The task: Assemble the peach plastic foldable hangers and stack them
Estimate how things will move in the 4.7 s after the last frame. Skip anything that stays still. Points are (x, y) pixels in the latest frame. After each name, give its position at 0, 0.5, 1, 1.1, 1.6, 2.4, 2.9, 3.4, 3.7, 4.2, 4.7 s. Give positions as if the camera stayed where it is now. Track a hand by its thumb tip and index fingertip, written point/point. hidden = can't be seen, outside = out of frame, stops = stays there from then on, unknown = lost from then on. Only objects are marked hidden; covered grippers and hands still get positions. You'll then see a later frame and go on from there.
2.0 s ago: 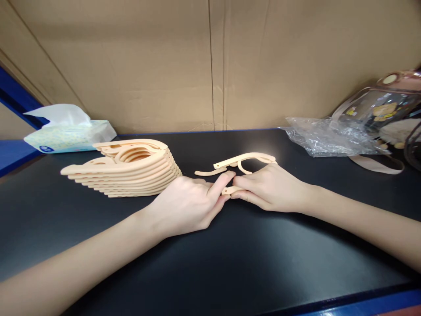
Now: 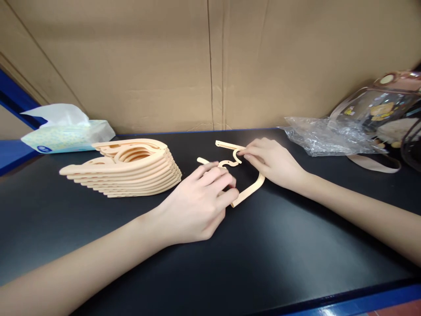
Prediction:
peach plastic foldable hanger: (251, 184) (250, 179) (251, 179) (249, 179) (249, 180) (246, 181) (243, 182) (234, 181) (236, 184) (242, 183) (236, 187)
small peach plastic hanger hook piece: (222, 164) (222, 164) (222, 164) (222, 164) (222, 164) (222, 164) (222, 164) (222, 164) (222, 164) (222, 164) (240, 159)
left hand: (224, 199)/(230, 199) (213, 189)/(229, 186) (229, 196)/(223, 199) (229, 198)/(223, 202) (229, 201)/(239, 187) (225, 200)/(230, 199) (218, 195)/(235, 190) (213, 182)/(211, 188) (220, 185)/(220, 182) (224, 188)/(224, 186) (226, 189)/(228, 187)
right hand: (247, 155)/(238, 157) (249, 154)/(241, 154) (249, 156)/(242, 157) (248, 157)/(241, 157) (247, 157)/(239, 159) (244, 161)/(238, 161) (243, 163)/(237, 163) (241, 173)/(236, 173) (237, 188)/(235, 180) (245, 164)/(232, 165) (246, 158)/(237, 158)

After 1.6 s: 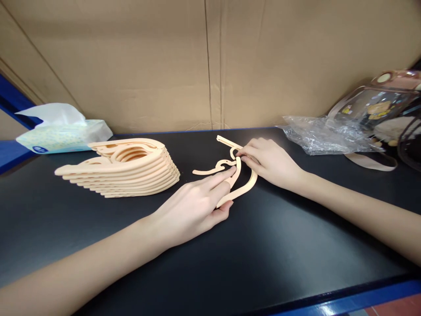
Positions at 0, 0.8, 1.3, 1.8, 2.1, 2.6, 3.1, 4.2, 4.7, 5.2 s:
peach plastic foldable hanger: (247, 179) (245, 180) (242, 181) (232, 180) (234, 184) (241, 182) (235, 187) (218, 191) (221, 172) (212, 164)
small peach plastic hanger hook piece: (214, 169) (214, 169) (214, 169) (214, 169) (214, 169) (214, 169) (238, 158) (241, 150) (241, 159) (241, 154)
left hand: (227, 200)/(237, 186) (223, 199)/(228, 198) (216, 194)/(233, 189) (212, 181)/(210, 188) (218, 185)/(218, 182) (222, 187)/(223, 186) (225, 188)/(226, 187) (211, 180)/(221, 187) (223, 189)/(222, 183) (224, 190)/(222, 181)
right hand: (245, 157)/(238, 158) (243, 160)/(237, 160) (241, 162)/(235, 163) (239, 172)/(235, 172) (235, 187)/(234, 179) (244, 163)/(231, 164) (245, 157)/(235, 157) (250, 155)/(243, 158) (243, 162)/(237, 161) (251, 151)/(241, 154)

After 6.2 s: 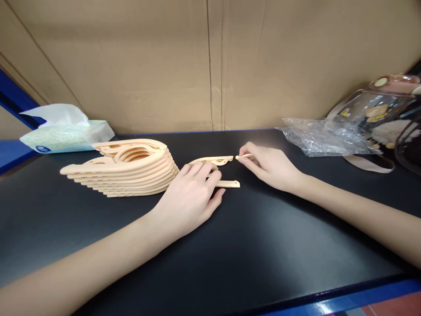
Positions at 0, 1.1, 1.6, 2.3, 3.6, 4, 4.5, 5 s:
peach plastic foldable hanger: (212, 163) (210, 159) (217, 164) (218, 164) (221, 167) (221, 167) (219, 177) (217, 176)
small peach plastic hanger hook piece: (244, 156) (239, 170) (241, 172) (242, 172) (246, 177) (248, 179) (252, 189) (235, 176)
left hand: (221, 188)/(218, 182) (221, 176)/(217, 182) (221, 178)/(217, 184) (222, 178)/(218, 185) (224, 180)/(219, 187) (225, 180)/(220, 186) (235, 194)/(229, 168) (238, 195)/(219, 165)
right hand: (242, 158)/(242, 160) (236, 175)/(250, 181) (233, 177)/(248, 182) (233, 176)/(243, 177) (236, 178)/(249, 178) (237, 178)/(250, 180) (249, 192)/(253, 195) (240, 191)/(238, 193)

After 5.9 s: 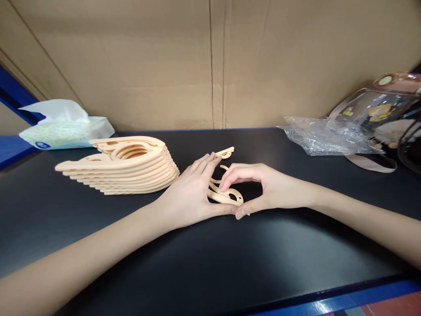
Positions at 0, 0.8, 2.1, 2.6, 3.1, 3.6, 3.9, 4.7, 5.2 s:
peach plastic foldable hanger: (218, 184) (223, 180) (229, 184) (229, 180) (229, 178) (232, 179) (238, 183) (233, 174) (233, 177)
left hand: (241, 214)/(220, 157) (233, 190)/(230, 160) (226, 181)/(232, 173) (224, 179)/(228, 172) (216, 178)/(224, 171) (216, 181)/(225, 168) (220, 186)/(226, 165) (230, 188)/(227, 156) (237, 197)/(232, 162)
right hand: (238, 221)/(224, 197) (233, 192)/(225, 191) (239, 217)/(247, 193) (247, 186)/(241, 186) (246, 169)/(243, 172) (241, 168)/(241, 167) (242, 170)/(238, 171) (240, 158)/(244, 167) (237, 160)/(242, 171)

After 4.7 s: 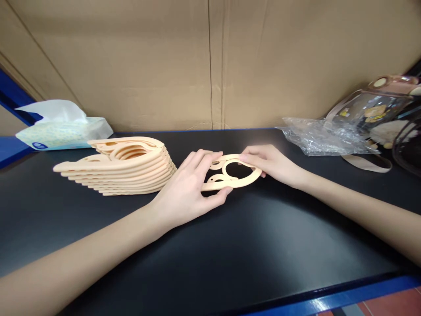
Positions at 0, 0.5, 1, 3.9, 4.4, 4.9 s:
peach plastic foldable hanger: (232, 174) (231, 177) (231, 177) hidden hidden (113, 150)
left hand: (229, 188)/(225, 156) (235, 197)/(230, 162) (234, 196)/(231, 162) unknown
right hand: (238, 159)/(242, 167) (235, 160)/(240, 171) (235, 161)/(237, 169) (236, 168)/(230, 158) stops

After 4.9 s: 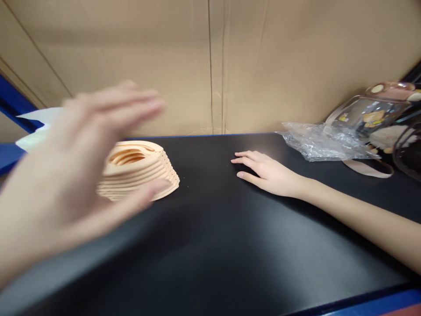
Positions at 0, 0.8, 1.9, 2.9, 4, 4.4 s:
clear plastic bag: (322, 142) (322, 142) (322, 142) (285, 135) (287, 198) (280, 205)
right hand: (239, 174)/(232, 164) (239, 175)/(232, 162) (239, 175)/(232, 162) (297, 133)/(298, 140) (243, 278)/(206, 251) outside/(197, 307)

